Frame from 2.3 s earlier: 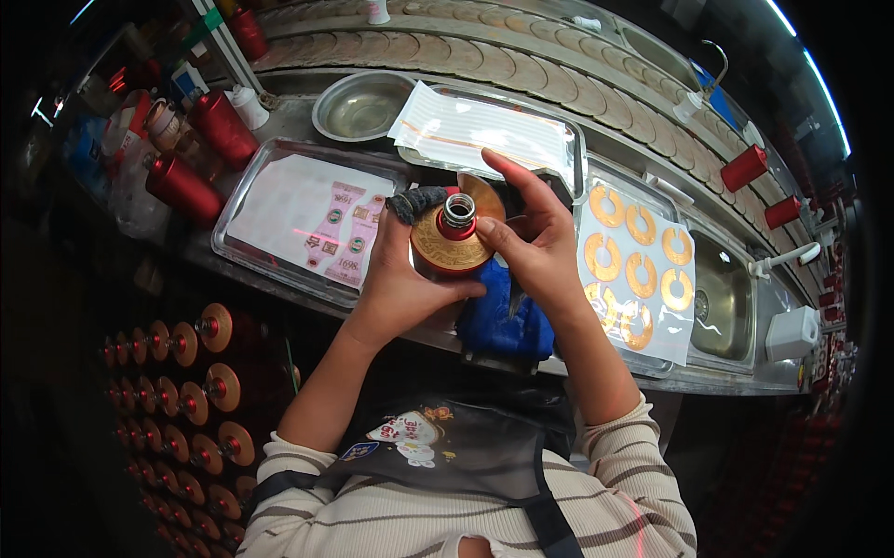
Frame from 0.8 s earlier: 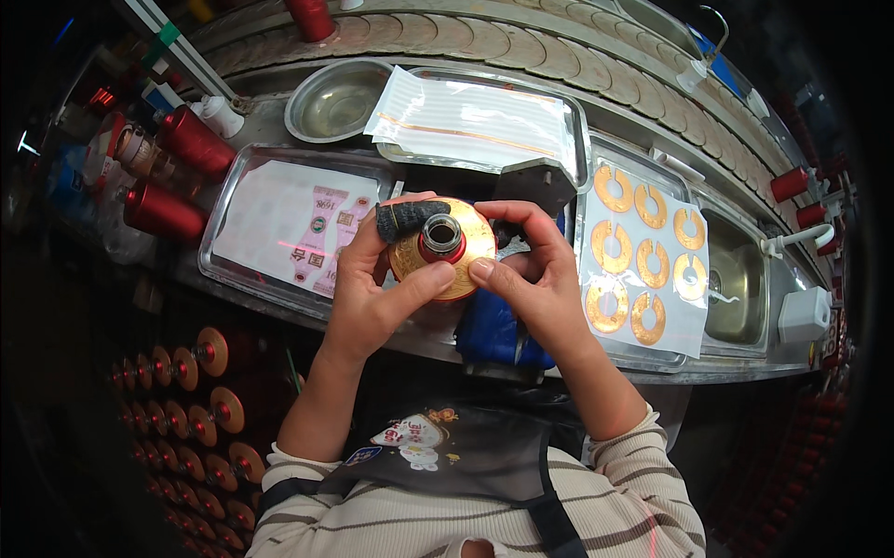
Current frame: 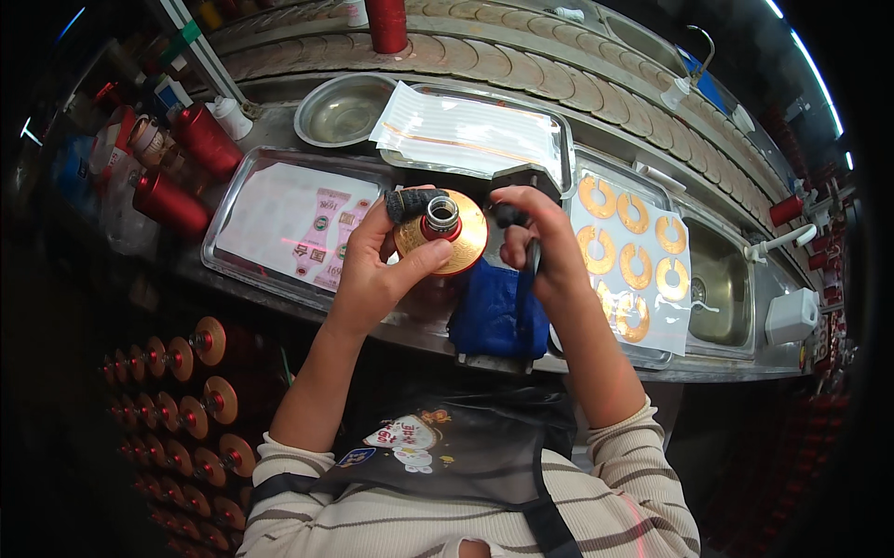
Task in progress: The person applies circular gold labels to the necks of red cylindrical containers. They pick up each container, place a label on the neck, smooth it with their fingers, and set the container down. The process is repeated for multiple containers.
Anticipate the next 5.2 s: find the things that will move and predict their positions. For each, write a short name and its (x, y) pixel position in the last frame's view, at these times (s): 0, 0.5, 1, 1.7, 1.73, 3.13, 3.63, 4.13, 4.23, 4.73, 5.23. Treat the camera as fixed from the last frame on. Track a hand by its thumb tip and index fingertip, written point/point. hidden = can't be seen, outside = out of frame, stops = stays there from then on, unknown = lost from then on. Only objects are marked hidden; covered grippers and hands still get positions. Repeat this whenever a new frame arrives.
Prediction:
red bottle: (440, 240) (438, 242) (427, 252) (421, 237) (427, 236) (438, 224) (439, 227) (437, 247) (438, 244) (497, 270) (514, 271)
gold ring label: (441, 247) (441, 255) (440, 260) (443, 234) (449, 233) (456, 222) (455, 229) (444, 257) (445, 255) (507, 185) hidden
dark blue scraper: (528, 279) (512, 234) (521, 236) (485, 242) (484, 241) (436, 283) (509, 267) (477, 183) (487, 160) (604, 293) (576, 354)
left hand: (447, 246)/(434, 189) (448, 268)/(432, 199) (450, 294)/(432, 202) (467, 287)/(419, 183) (472, 283)/(421, 187) (482, 253)/(421, 210) (491, 264)/(419, 203) (455, 308)/(417, 194) (456, 311)/(416, 199) (529, 262)/(471, 205) (544, 252)/(485, 214)
right hand: (517, 192)/(497, 192) (493, 231)/(506, 204) (508, 226)/(519, 201) (485, 256)/(472, 237) (482, 256)/(470, 238) (441, 288)/(424, 274) (495, 274)/(499, 252) (461, 173)/(470, 159) (463, 169)/(473, 156) (591, 259)/(584, 264) (545, 310)/(549, 274)

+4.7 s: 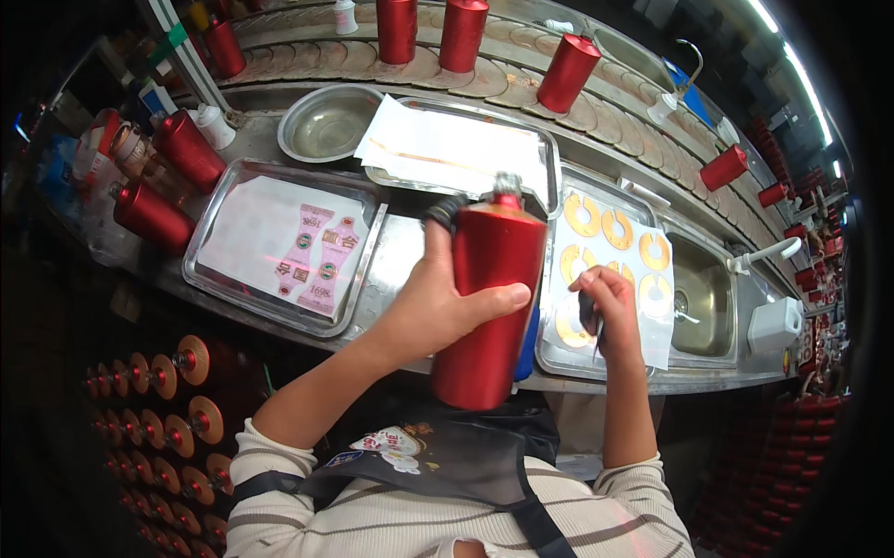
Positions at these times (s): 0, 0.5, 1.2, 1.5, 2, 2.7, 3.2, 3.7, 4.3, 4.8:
red bottle: (489, 300) (503, 295) (505, 296) (505, 296) (505, 296) (505, 296) (505, 296) (502, 298) (509, 298) (505, 292)
dark blue scraper: (591, 315) (561, 373) (569, 367) (571, 366) (571, 377) (573, 375) (574, 372) (576, 363) (579, 354) (615, 134)
pink printed label: (302, 251) (302, 251) (276, 242) (287, 225) (250, 218) (411, 282) (509, 301) (506, 302) (513, 301) (510, 294)
left hand: (521, 291)/(462, 229) (533, 275)/(474, 234) (252, 240)/(241, 225) (287, 215)/(265, 187) (268, 184)/(252, 175) (392, 260)/(381, 233) (516, 247)/(511, 227) (505, 328)/(512, 253) (503, 320)/(494, 234) (522, 59)/(492, 23)
right hand: (579, 282)/(572, 287) (532, 331)/(536, 294) (549, 320)/(549, 297) (550, 323)/(549, 299) (553, 331)/(552, 302) (514, 375)/(539, 303) (538, 358)/(548, 309) (505, 348)/(524, 285) (562, 305)/(582, 248) (608, 95)/(639, 75)

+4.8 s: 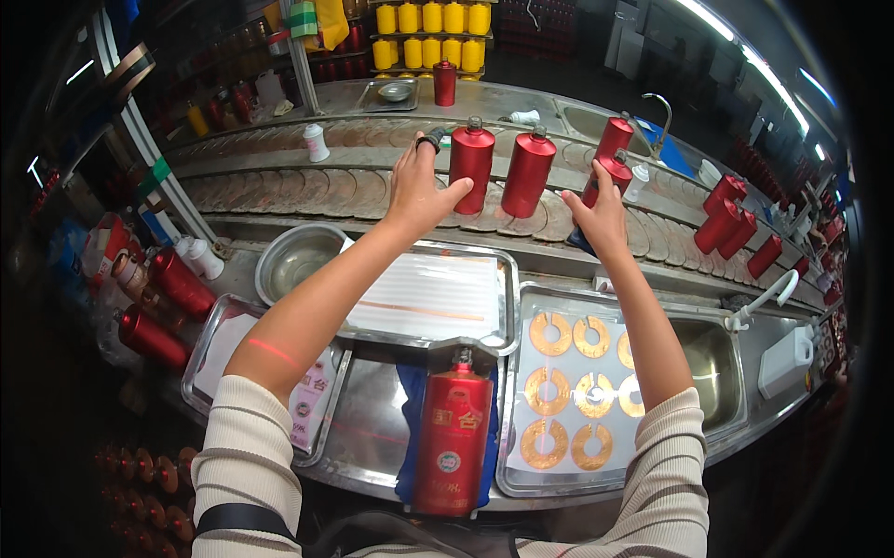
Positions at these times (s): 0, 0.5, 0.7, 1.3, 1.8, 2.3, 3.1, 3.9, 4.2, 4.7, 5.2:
dark blue scraper: (581, 237) (606, 232) (632, 295) (632, 458) (513, 457) (507, 447) (509, 485) (505, 508) stops
red bottle: (471, 169) (531, 180) (477, 172) (237, 250) (228, 254) stops
left hand: (469, 184)/(436, 150) (543, 171)/(518, 137) (491, 154)/(450, 124) (240, 224)/(204, 215) (362, 368)/(342, 322) (461, 484)/(424, 404) (436, 479)/(434, 409) (439, 488)/(430, 414) stops
right hand: (568, 196)/(598, 163) (594, 190)/(610, 162) (624, 247)/(636, 218) (634, 404)/(648, 368) (488, 399)/(510, 363) (480, 393)/(495, 362) (479, 443)/(488, 387) (475, 483)/(494, 412) (474, 479)/(494, 405) (469, 477)/(486, 403) (470, 472)/(487, 401)

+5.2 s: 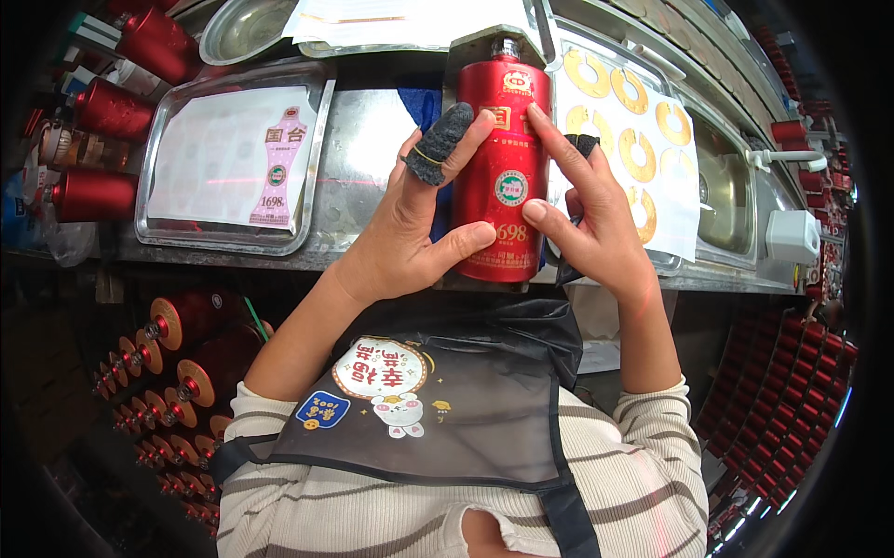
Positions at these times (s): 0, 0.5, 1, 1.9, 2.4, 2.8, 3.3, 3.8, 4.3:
dark blue scraper: (567, 265) (579, 266) (575, 258) (548, 106) (522, 192) (547, 299) (561, 262) (584, 182) (588, 152)
left hand: (487, 236)/(476, 120) (494, 244)/(484, 123) (496, 251)/(482, 124) (495, 281)/(449, 133) (472, 267)/(429, 141) (479, 250)/(434, 167) (497, 292)/(476, 248) (483, 251)/(459, 208) (481, 144)/(454, 145)
right hand: (522, 216)/(538, 119) (522, 227)/(541, 112) (528, 208)/(548, 96) (550, 86)/(549, 55) (527, 226)/(521, 213) (536, 290)/(552, 269) (559, 248)/(578, 236) (575, 156)/(591, 151) (587, 128)/(599, 128)

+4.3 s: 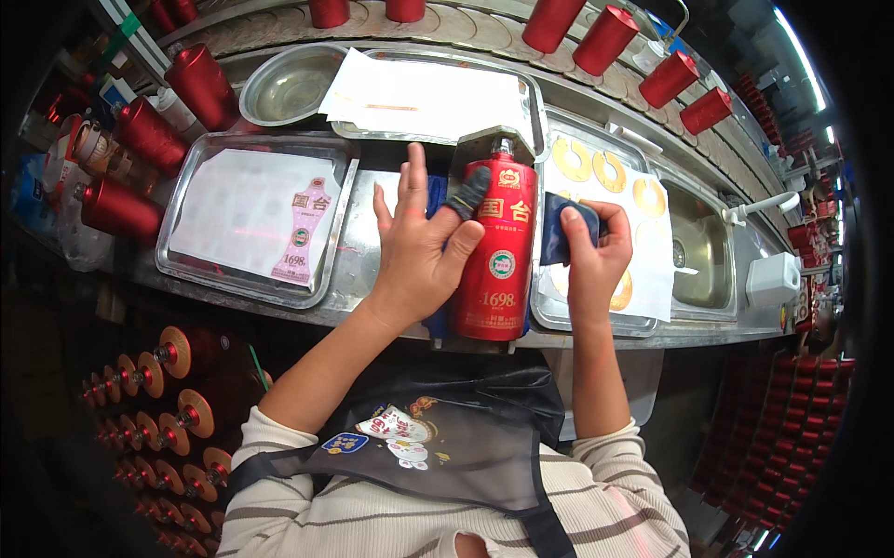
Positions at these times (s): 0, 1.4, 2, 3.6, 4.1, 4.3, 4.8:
dark blue scraper: (566, 229) (522, 334) (569, 295) (594, 390) (549, 375) (544, 374) (539, 373)
thin gold strip: (405, 107) (405, 107) (405, 107) (508, 331) (486, 319) stops
left hand: (478, 225)/(455, 225) (476, 313)/(461, 294) (347, 136)/(341, 134) (460, 323)/(433, 260) (444, 311)/(425, 269) (445, 310)/(431, 284) (442, 311)/(426, 277)
right hand: (565, 209)/(576, 207) (523, 349)/(528, 338) (572, 279)/(580, 268) (558, 335)/(566, 337) (524, 320)/(528, 326) stops

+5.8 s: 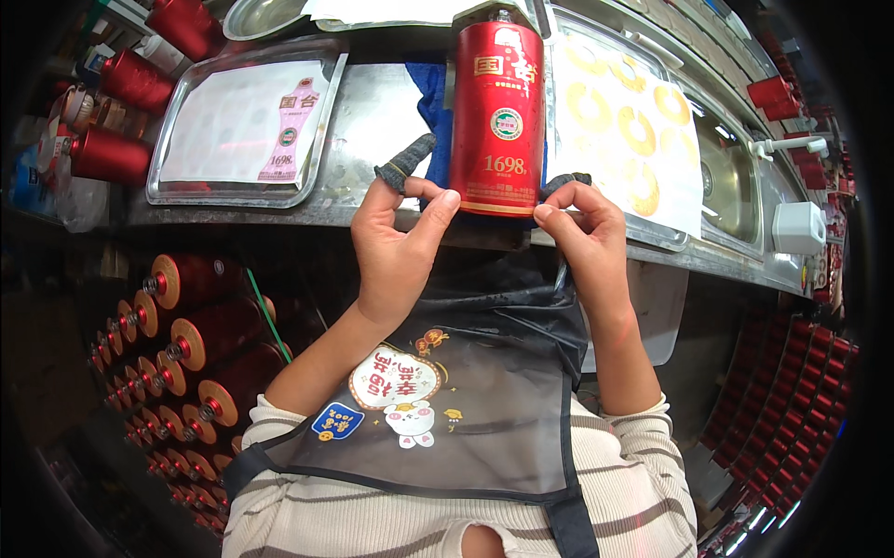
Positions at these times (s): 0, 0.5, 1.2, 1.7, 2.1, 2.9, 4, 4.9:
pink printed label: (506, 116) (506, 116) (506, 116) (506, 116) (506, 116) (481, 97) hidden hidden
left hand: (450, 195)/(438, 196) (430, 187)/(422, 158) (458, 213)/(450, 180) (478, 240)/(455, 238) (487, 248)/(473, 206) (491, 220)/(480, 151) (479, 212)/(490, 159) (496, 217)/(501, 200)
right hand: (538, 210)/(545, 221) (552, 207)/(553, 200) (541, 198)/(559, 192) (544, 195)/(560, 189) (526, 201)/(548, 194) (536, 238)/(544, 220) (534, 213)/(533, 216) (533, 208)/(533, 213)

